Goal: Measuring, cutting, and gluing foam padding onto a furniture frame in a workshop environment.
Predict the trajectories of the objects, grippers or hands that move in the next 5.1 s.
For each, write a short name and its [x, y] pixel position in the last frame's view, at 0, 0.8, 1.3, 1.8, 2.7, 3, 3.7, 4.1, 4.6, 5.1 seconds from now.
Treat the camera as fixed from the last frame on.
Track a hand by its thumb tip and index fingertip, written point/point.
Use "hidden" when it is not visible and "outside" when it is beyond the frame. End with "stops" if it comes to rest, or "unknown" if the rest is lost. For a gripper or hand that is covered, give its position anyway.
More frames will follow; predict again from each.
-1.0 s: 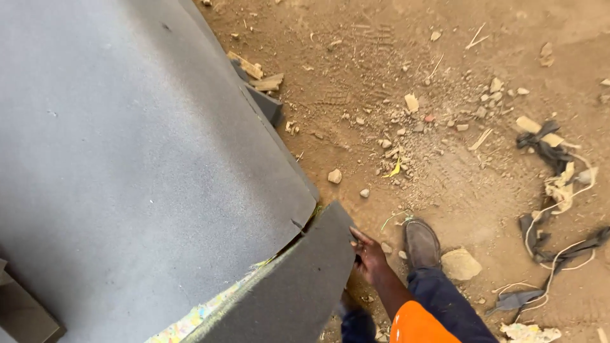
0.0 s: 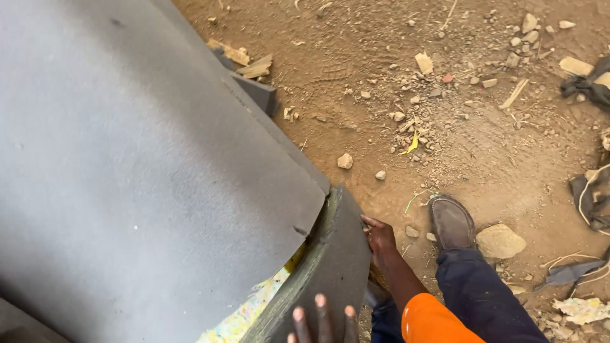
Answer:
grey foam strip with glued edge: [321, 291] [314, 275] [315, 273] [318, 272] [311, 270] [334, 268] [324, 259] [322, 260] [316, 267] [304, 271]
right hand: [370, 236]/[360, 217] [359, 225]/[348, 212] [360, 227]/[352, 216] [350, 216]/[345, 205] [342, 233]/[355, 242] [341, 232]/[352, 227] [331, 223]/[345, 217] [322, 211]/[320, 206] [323, 238]/[327, 219] [315, 257]/[329, 234]

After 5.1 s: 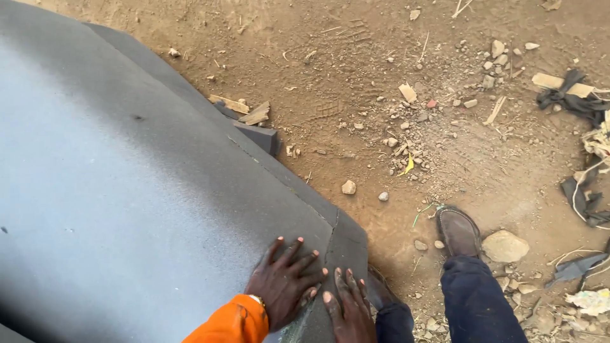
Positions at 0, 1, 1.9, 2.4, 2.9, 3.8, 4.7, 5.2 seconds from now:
grey foam strip with glued edge: [319, 314] outside outside outside outside outside outside outside
left hand: [316, 291]/[325, 274] [318, 291]/[324, 274] [312, 288]/[313, 276] outside outside outside outside outside
right hand: [327, 296]/[337, 272] [306, 328]/[331, 288] [296, 329]/[328, 291] [298, 337]/[330, 289] [310, 335]/[334, 291] outside outside outside

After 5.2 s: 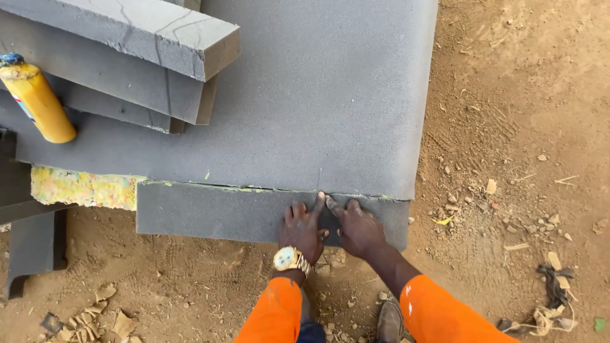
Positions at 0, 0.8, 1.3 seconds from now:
left hand: [327, 234]/[320, 195] [326, 229]/[319, 191] [263, 231]/[237, 201]
right hand: [338, 231]/[333, 210] [338, 248]/[358, 202] [321, 250]/[325, 199]

